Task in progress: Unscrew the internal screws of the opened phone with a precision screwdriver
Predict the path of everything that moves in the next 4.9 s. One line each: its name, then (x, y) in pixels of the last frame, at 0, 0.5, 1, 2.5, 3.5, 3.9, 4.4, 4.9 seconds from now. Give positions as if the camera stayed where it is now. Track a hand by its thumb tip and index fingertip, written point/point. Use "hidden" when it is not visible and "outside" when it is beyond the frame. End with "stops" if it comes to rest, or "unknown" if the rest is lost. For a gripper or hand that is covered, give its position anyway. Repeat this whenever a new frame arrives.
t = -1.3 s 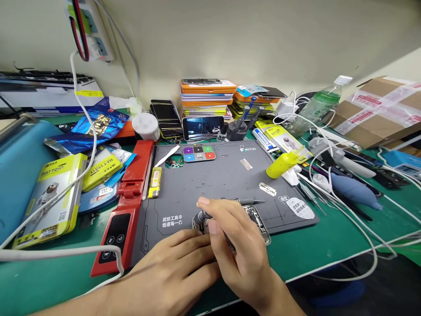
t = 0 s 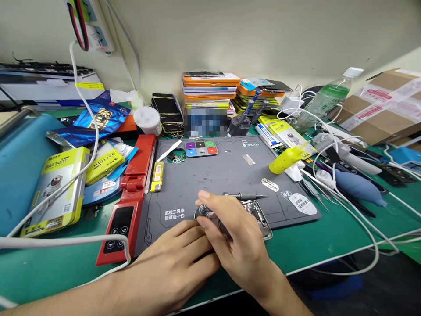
gray precision screwdriver: (204, 212) (204, 210) (205, 213) (201, 211) (205, 207) (276, 203) (314, 194) (308, 198)
opened phone chassis: (239, 225) (239, 225) (239, 225) (239, 225) (239, 225) (239, 225) (238, 226) (241, 212)
left hand: (215, 262)/(221, 263) (216, 263)/(220, 264) (212, 262)/(222, 262) (217, 264)/(220, 261) (213, 263)/(221, 259) (212, 248)/(228, 230) (211, 244)/(223, 220) (215, 229)/(228, 208)
right hand: (207, 217)/(198, 193) (212, 218)/(199, 193) (214, 218)/(204, 192) (210, 220)/(200, 192) (207, 217)/(206, 187) (265, 209)/(332, 180) (318, 192)/(339, 171) (311, 197)/(327, 173)

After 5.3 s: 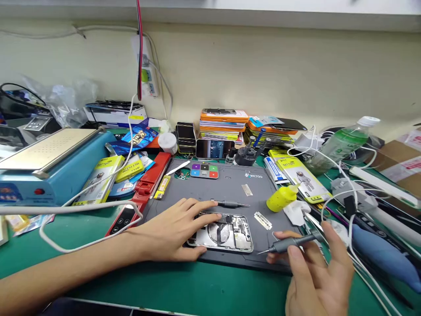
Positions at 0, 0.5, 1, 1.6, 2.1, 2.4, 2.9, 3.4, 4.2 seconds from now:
gray precision screwdriver: (291, 243) (260, 192) (216, 188) (207, 200) (210, 198) (215, 193) (216, 192) (213, 198) (202, 195)
left hand: (202, 248)/(219, 217) (211, 203)/(205, 208) (209, 195)/(205, 204) (207, 197)/(205, 209) (207, 195)/(206, 208) (207, 196)/(206, 209) (207, 196)/(206, 208) (206, 187)/(206, 204) (200, 186)/(194, 202)
right hand: (292, 241)/(321, 221) (259, 196)/(267, 163) (216, 194)/(214, 169) (211, 208)/(203, 185) (214, 207)/(207, 182) (217, 200)/(213, 173) (218, 199)/(215, 173) (214, 206)/(210, 181) (204, 204)/(201, 177)

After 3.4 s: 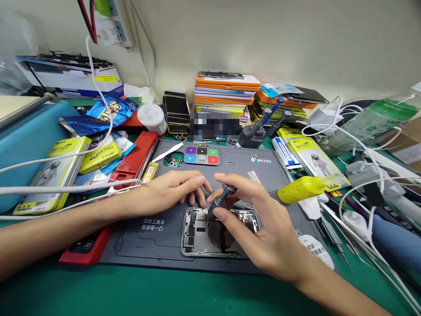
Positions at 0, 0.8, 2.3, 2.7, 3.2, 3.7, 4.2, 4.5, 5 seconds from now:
gray precision screwdriver: (219, 201) (202, 195) (196, 197) (197, 198) (183, 202) (181, 205) (183, 203) (188, 201) (192, 200)
left hand: (207, 180)/(206, 200) (198, 179)/(190, 199) (195, 181)/(189, 201) (196, 180)/(190, 200) (196, 180)/(187, 200) (197, 180)/(193, 199) (198, 180)/(188, 199) (197, 180)/(186, 199) (195, 187)/(189, 201)
right hand: (219, 210)/(215, 177) (204, 205)/(201, 170) (203, 210)/(197, 173) (204, 210)/(198, 174) (194, 213)/(174, 183) (188, 216)/(171, 189) (199, 217)/(173, 186) (203, 213)/(183, 180) (202, 215)/(192, 177)

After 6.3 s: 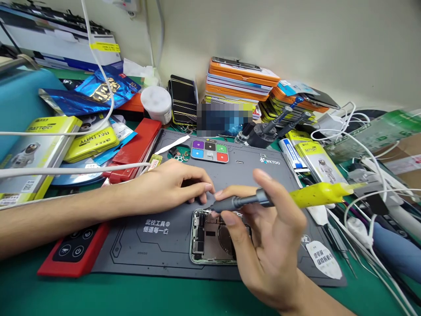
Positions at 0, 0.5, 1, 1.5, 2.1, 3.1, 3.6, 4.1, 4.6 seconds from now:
gray precision screwdriver: (236, 203) (221, 200) (222, 201) (221, 201) (219, 204) (219, 203) (214, 203) (208, 210) (213, 204)
left hand: (210, 186)/(208, 200) (209, 182)/(193, 199) (209, 184)/(194, 199) (209, 184)/(193, 200) (210, 185)/(193, 200) (211, 181)/(200, 196) (211, 181)/(199, 196) (208, 184)/(199, 195) (208, 195)/(207, 203)
right hand: (228, 217)/(259, 176) (218, 214)/(233, 172) (217, 215)/(233, 172) (217, 217)/(232, 174) (216, 218)/(231, 177) (214, 219)/(230, 177) (213, 215)/(224, 175) (218, 220)/(211, 184) (214, 217)/(230, 172)

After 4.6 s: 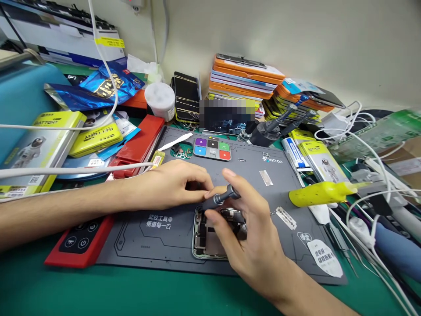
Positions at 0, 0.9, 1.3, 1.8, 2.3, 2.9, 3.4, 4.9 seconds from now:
gray precision screwdriver: (216, 200) (250, 186) (256, 191) (237, 197) (236, 196) (235, 196) (234, 197) (233, 193)
left hand: (211, 192)/(209, 200) (214, 196)/(213, 202) (213, 191)/(211, 197) (216, 180)/(206, 192) (213, 173)/(193, 187) (214, 171)/(195, 186) (215, 174)/(197, 188) (211, 181)/(207, 191)
right hand: (217, 213)/(235, 168) (244, 200)/(275, 156) (247, 203)/(286, 160) (230, 212)/(255, 169) (230, 212)/(255, 169) (229, 214)/(255, 169) (228, 215)/(252, 170) (230, 206)/(249, 162)

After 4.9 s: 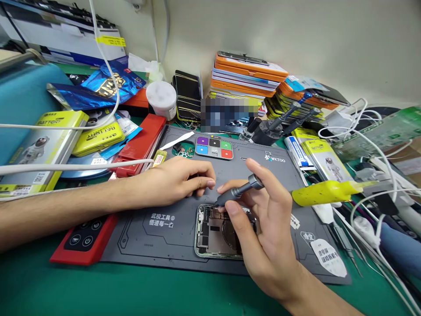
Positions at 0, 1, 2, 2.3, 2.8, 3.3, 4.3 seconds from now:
gray precision screwdriver: (236, 192) (227, 199) (221, 208) (213, 220) (219, 214) (221, 206) (227, 191)
left hand: (214, 180)/(210, 190) (212, 182)/(209, 193) (210, 188)/(209, 198) (212, 188)/(213, 194) (209, 190)/(211, 197) (212, 186)/(213, 197) (213, 184)/(212, 195)
right hand: (233, 205)/(252, 161) (224, 214)/(241, 171) (223, 223)/(228, 181) (212, 226)/(203, 201) (220, 233)/(220, 189) (220, 219)/(229, 178) (226, 204)/(242, 162)

